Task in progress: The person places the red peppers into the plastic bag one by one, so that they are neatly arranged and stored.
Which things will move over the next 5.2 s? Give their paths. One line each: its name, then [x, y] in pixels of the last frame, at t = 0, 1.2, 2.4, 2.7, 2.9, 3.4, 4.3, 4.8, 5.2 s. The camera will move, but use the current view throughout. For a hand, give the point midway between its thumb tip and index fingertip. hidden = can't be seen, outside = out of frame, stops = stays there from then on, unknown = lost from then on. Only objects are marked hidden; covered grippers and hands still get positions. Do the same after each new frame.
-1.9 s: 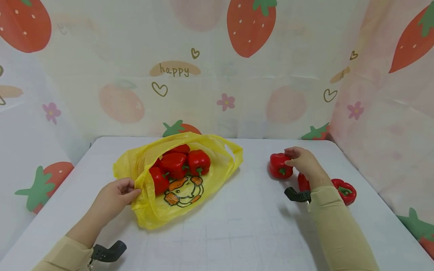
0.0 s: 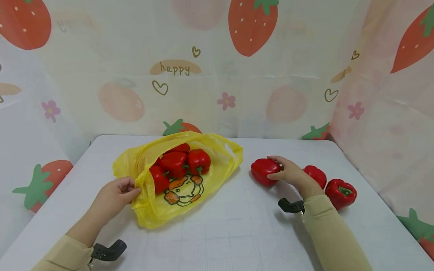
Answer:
red bell pepper: [265, 172] [265, 165] [224, 165] [214, 168] [208, 170] [201, 173] [202, 170] stops
right hand: [261, 165] [262, 160] [225, 161] [216, 163] [211, 164] [204, 168] [206, 165] stops

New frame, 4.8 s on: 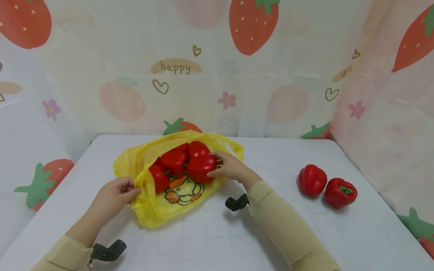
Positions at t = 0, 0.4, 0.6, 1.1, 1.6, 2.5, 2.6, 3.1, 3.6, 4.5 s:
right hand: [205, 163] [207, 163] [207, 161] [208, 162] [211, 158] [227, 161] [231, 162] [252, 160] [268, 161] [296, 161]

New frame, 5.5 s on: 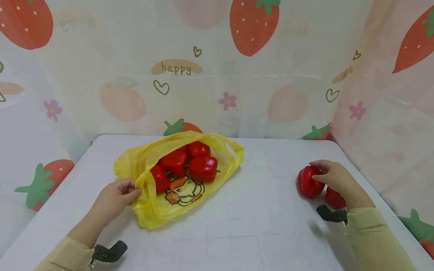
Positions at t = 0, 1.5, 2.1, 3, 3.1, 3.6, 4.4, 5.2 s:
red bell pepper: [310, 182] [294, 187] [290, 188] [283, 190] [283, 190] [282, 189] [260, 178] [221, 167]
right hand: [301, 168] [286, 174] [284, 175] [281, 182] [281, 182] [281, 182] [260, 173] [223, 163]

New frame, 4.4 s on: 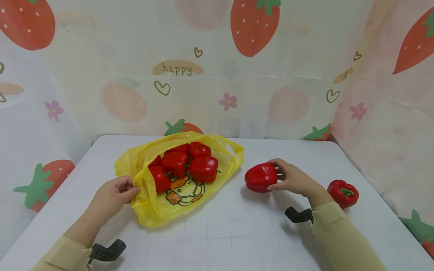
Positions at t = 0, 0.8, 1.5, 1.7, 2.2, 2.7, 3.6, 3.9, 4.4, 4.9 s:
red bell pepper: [261, 178] [222, 167] [192, 176] [188, 181] [185, 183] stops
right hand: [260, 174] [223, 163] [196, 171] [193, 175] [190, 176] [191, 176] [190, 174] [191, 173] [195, 171] [203, 165]

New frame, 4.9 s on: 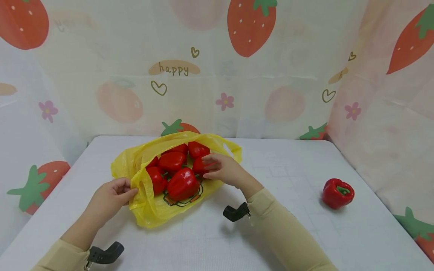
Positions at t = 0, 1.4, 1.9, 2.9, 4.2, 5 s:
right hand: [201, 165] [257, 155] [285, 159] [323, 170] [325, 181] [328, 187]

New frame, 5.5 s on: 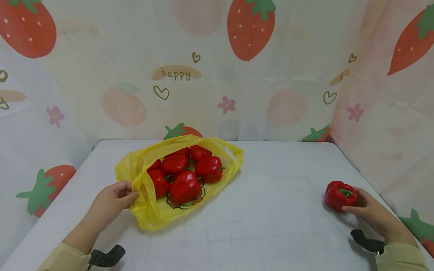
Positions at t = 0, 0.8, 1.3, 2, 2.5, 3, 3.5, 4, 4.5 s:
red bell pepper: [340, 196] [339, 195] [327, 183] [285, 164] [254, 158] [235, 155] [215, 155] [201, 158] [195, 158]
right hand: [332, 193] [329, 190] [318, 180] [279, 162] [251, 156] [233, 154] [214, 154] [202, 155] [196, 156]

